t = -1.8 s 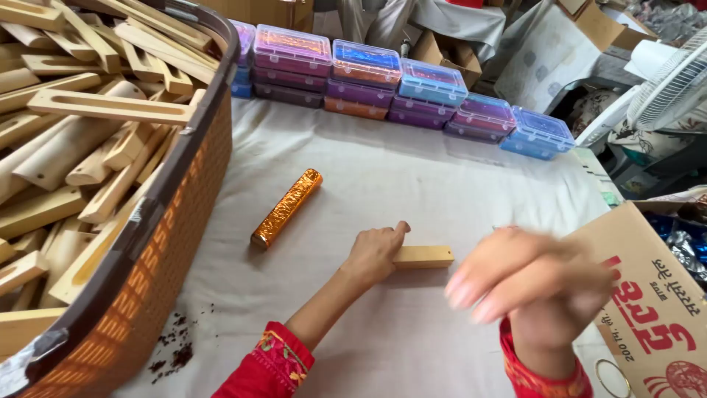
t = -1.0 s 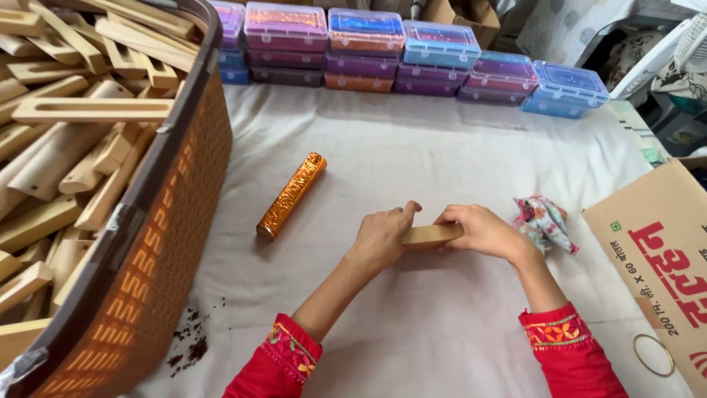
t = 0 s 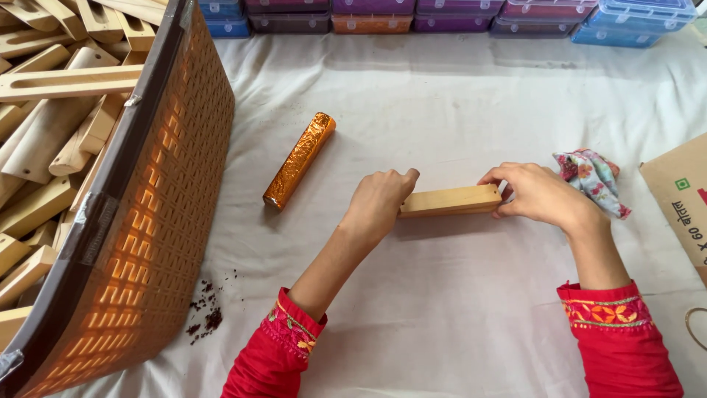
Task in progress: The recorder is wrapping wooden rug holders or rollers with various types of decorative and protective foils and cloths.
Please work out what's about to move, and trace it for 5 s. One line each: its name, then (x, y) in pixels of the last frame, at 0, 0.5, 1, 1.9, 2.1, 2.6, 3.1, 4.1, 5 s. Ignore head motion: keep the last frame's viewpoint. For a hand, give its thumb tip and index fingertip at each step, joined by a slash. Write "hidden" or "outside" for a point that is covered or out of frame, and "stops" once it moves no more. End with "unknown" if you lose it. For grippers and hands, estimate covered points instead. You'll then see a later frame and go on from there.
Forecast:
brown and silver foil sheet: hidden hidden hidden outside outside outside outside (468, 98) (456, 100)
left hand: (385, 201)/(400, 189) (398, 210)/(412, 174) (464, 208)/(478, 153) (518, 316)/(531, 261) (520, 302)/(534, 258) (495, 303)/(507, 268) (503, 316)/(517, 271) (452, 108)/(435, 73) (403, 83)/(418, 69)
right hand: (498, 214)/(482, 184) (481, 214)/(483, 189) (608, 181)/(559, 62) outside/(701, 117) outside outside outside (506, 111)/(498, 86) (520, 95)/(507, 87)

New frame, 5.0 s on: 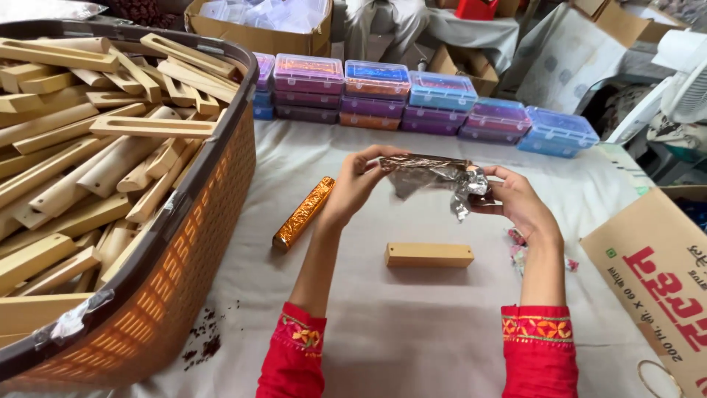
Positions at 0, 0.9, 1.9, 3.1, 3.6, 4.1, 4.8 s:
brown and silver foil sheet: (433, 179) (416, 194) (421, 249) (408, 241) (410, 241) (413, 246) (388, 251)
left hand: (396, 161)/(407, 154) (372, 153)/(379, 144) (391, 222)/(390, 182) unknown
right hand: (480, 181)/(470, 174) (438, 204)/(445, 179) (443, 179)/(451, 169) (421, 219)/(434, 178) (418, 220)/(433, 178) (417, 223)/(431, 178) (452, 222)/(444, 200)

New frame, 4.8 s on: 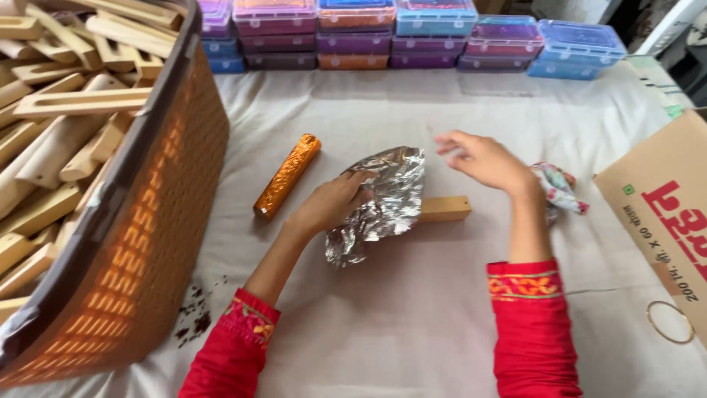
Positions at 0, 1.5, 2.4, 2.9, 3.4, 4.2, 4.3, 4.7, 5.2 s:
rectangular wooden holder block: (433, 209) (403, 226) (397, 227) (398, 240) (403, 226) hidden hidden hidden hidden
brown and silver foil sheet: (381, 201) (403, 184) (409, 181) (407, 184) (403, 175) (401, 194) (399, 196) (408, 190) (414, 188)
left hand: (372, 195)/(372, 173) (391, 195)/(386, 172) (378, 240)/(385, 211) (387, 259)/(404, 198) (381, 222)/(389, 215) (387, 218)/(386, 205) (388, 214)/(386, 205) (387, 204)/(390, 197) (391, 229)/(393, 206)
right hand: (448, 163)/(438, 139) (421, 240)/(417, 210) (411, 235)/(406, 208) (414, 221)/(406, 200) (422, 213)/(413, 196) (411, 217)/(418, 210) (415, 213)/(425, 217) (415, 209)/(422, 214) (422, 205)/(417, 200)

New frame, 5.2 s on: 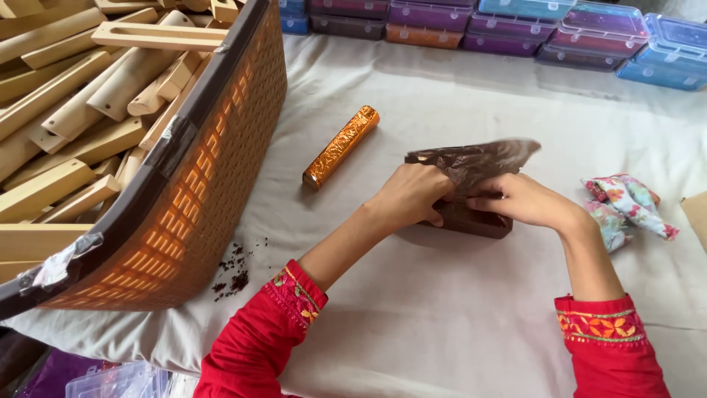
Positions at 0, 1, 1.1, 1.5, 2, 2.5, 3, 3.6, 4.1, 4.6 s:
brown and silver foil sheet: (470, 186) (462, 186) (462, 186) (460, 188) (460, 190) (457, 179) (454, 187) (460, 189) stops
left hand: (438, 224)/(444, 200) (442, 201)/(441, 192) (443, 198)/(439, 192) (445, 217)/(438, 197) (444, 204)/(439, 182) (427, 209)/(436, 179) (429, 209)/(438, 171) (440, 192)/(434, 193) (446, 189)/(437, 187) (451, 182)/(441, 176)
right hand: (475, 205)/(469, 199) (474, 228)/(473, 191) (477, 226)/(474, 191) (478, 221)/(469, 190) (476, 209)/(475, 188) (479, 194)/(477, 180) (476, 214)/(476, 190) stops

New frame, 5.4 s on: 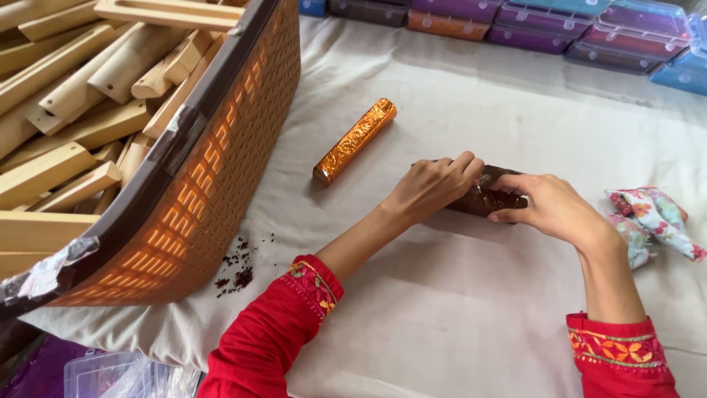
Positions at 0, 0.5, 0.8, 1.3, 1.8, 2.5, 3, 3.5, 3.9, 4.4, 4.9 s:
brown and silver foil sheet: (477, 191) (474, 191) (477, 190) (465, 191) (456, 197) (461, 197) (481, 204) (472, 202) (477, 210) stops
left hand: (475, 173)/(459, 171) (474, 168)/(461, 164) (473, 163)/(459, 162) (440, 128)/(436, 125) (330, 59)/(329, 60) (368, 75)/(356, 70) (453, 226)/(461, 201) (441, 223)/(460, 181) (441, 227)/(457, 187) (438, 228)/(451, 194) (429, 227)/(440, 189)
right hand: (493, 217)/(493, 186) (492, 218)/(494, 191) (494, 223)/(496, 195) (490, 226)/(488, 195) (489, 227)/(488, 197) (491, 227)/(490, 196) (503, 235)/(499, 203) (503, 241)/(498, 209) (491, 208)/(505, 145) (505, 199)/(505, 195) (492, 226)/(491, 197)

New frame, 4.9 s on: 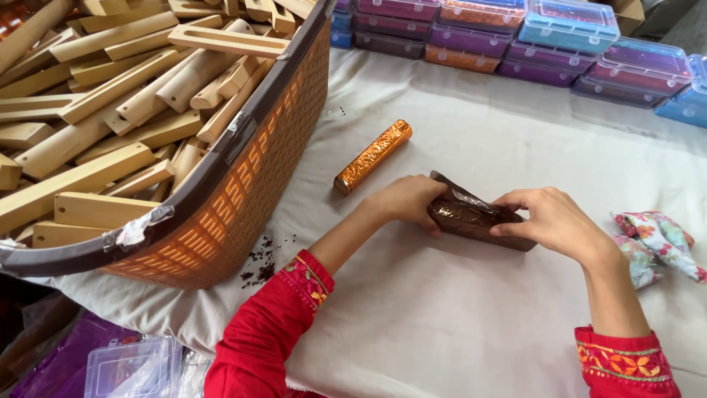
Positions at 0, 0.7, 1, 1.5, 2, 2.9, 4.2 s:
brown and silver foil sheet: (477, 217) (479, 224) (476, 218) (468, 214) (467, 210) (487, 217) (396, 158)
left hand: (435, 235)/(446, 200) (464, 220)/(462, 211) (462, 210)/(463, 205) (448, 197)/(451, 196) (431, 187)/(447, 189) (468, 219)/(461, 219) (389, 176)/(379, 163)
right hand: (494, 232)/(493, 207) (496, 220)/(495, 212) (496, 215)/(493, 207) (490, 226)/(489, 206) (492, 221)/(489, 203) (500, 216)/(495, 205) (518, 190)/(516, 184)

